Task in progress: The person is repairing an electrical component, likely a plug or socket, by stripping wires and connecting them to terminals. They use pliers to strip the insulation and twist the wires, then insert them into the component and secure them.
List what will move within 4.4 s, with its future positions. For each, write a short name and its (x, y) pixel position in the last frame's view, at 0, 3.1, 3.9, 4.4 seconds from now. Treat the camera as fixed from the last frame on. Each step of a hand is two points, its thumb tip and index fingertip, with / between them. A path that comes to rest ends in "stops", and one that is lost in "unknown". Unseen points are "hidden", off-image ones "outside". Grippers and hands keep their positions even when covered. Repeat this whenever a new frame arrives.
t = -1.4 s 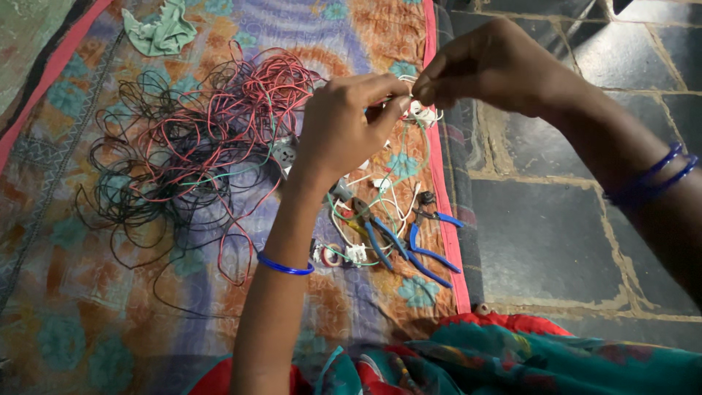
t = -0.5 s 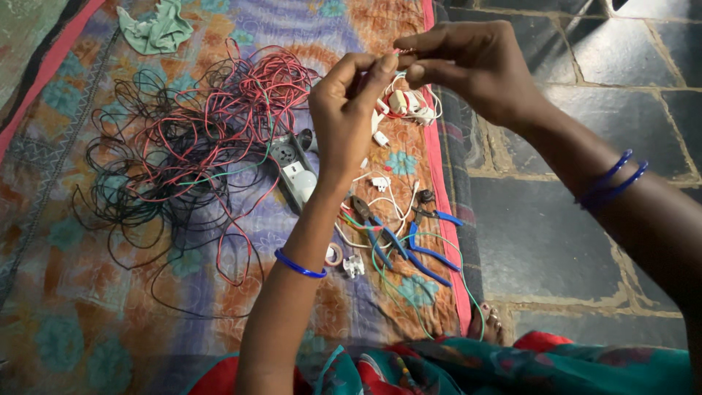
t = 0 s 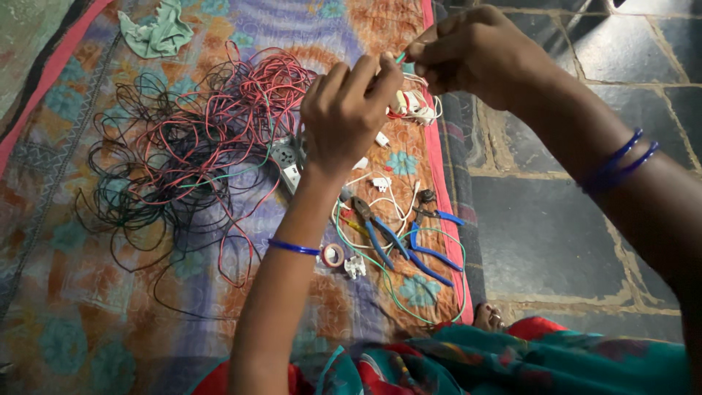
green and red wire: (401, 59) (438, 100) (422, 37) (381, 78)
left hand: (380, 67)/(386, 65) (412, 127)/(417, 116) (401, 107)/(386, 94) (327, 62)/(330, 52)
right hand: (421, 43)/(419, 58) outside (398, 99)/(401, 111) (413, 66)/(426, 125)

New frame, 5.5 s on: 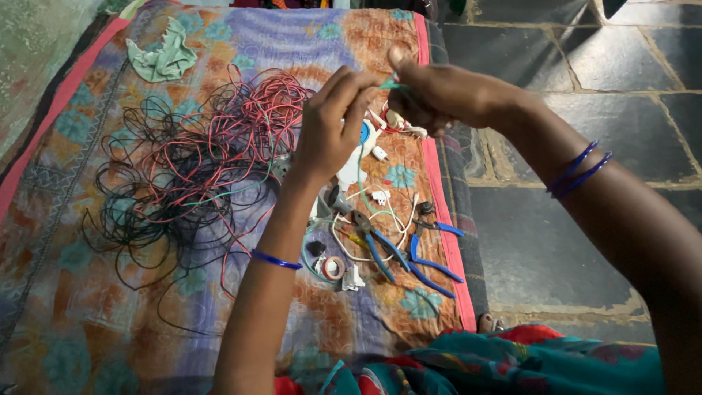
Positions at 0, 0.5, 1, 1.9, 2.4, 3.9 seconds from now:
green and red wire: (386, 86) (385, 118) (378, 119) (414, 71) (451, 77) (384, 102)
left hand: (372, 90)/(375, 84) (392, 101)/(372, 74) (372, 98)/(378, 77) (409, 128)/(415, 115) (426, 160)/(430, 138) (354, 65)/(364, 42)
right hand: (393, 51)/(411, 114) (393, 53)/(417, 107) (387, 79)/(434, 105) unknown

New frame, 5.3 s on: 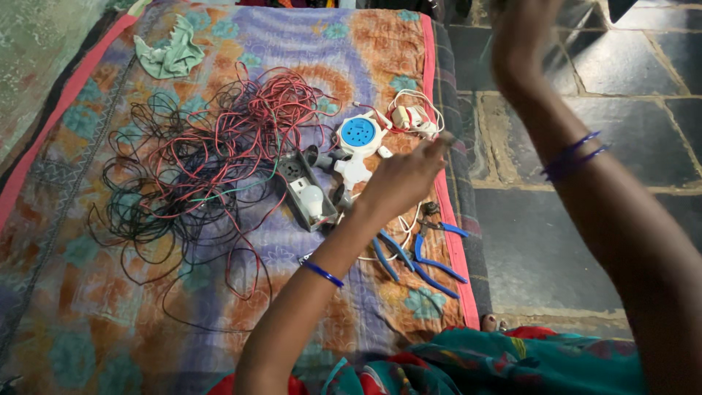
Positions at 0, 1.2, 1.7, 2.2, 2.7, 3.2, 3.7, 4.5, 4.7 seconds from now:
green and red wire: (478, 60) (419, 48) (429, 63) (458, 106) (448, 49) (376, 111) (388, 117) (390, 98) (393, 70)
left hand: (442, 165)/(444, 139) (402, 147)/(398, 138) (395, 147)/(394, 139) (432, 164)/(440, 154) (389, 114)/(410, 110) (331, 78)/(342, 93) (348, 85)/(347, 68) (348, 96)/(374, 87) (360, 101)/(377, 78)

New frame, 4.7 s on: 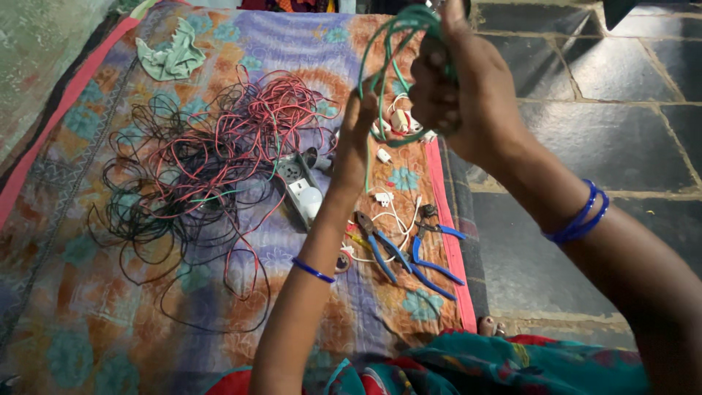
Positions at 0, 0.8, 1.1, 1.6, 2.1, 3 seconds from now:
green and red wire: (397, 71) (371, 77) (369, 101) (342, 123) (336, 150) (343, 167)
left hand: (364, 101)/(380, 79) (331, 97)/(346, 88) (349, 103)/(346, 93) (313, 85)/(303, 80) (350, 93)/(341, 97) (358, 106)/(349, 110)
right hand: (461, 4)/(447, 64) (413, 91)/(399, 110) (395, 91)/(384, 95) (361, 136)/(354, 121) (352, 129)/(356, 155) (361, 163)/(352, 178)

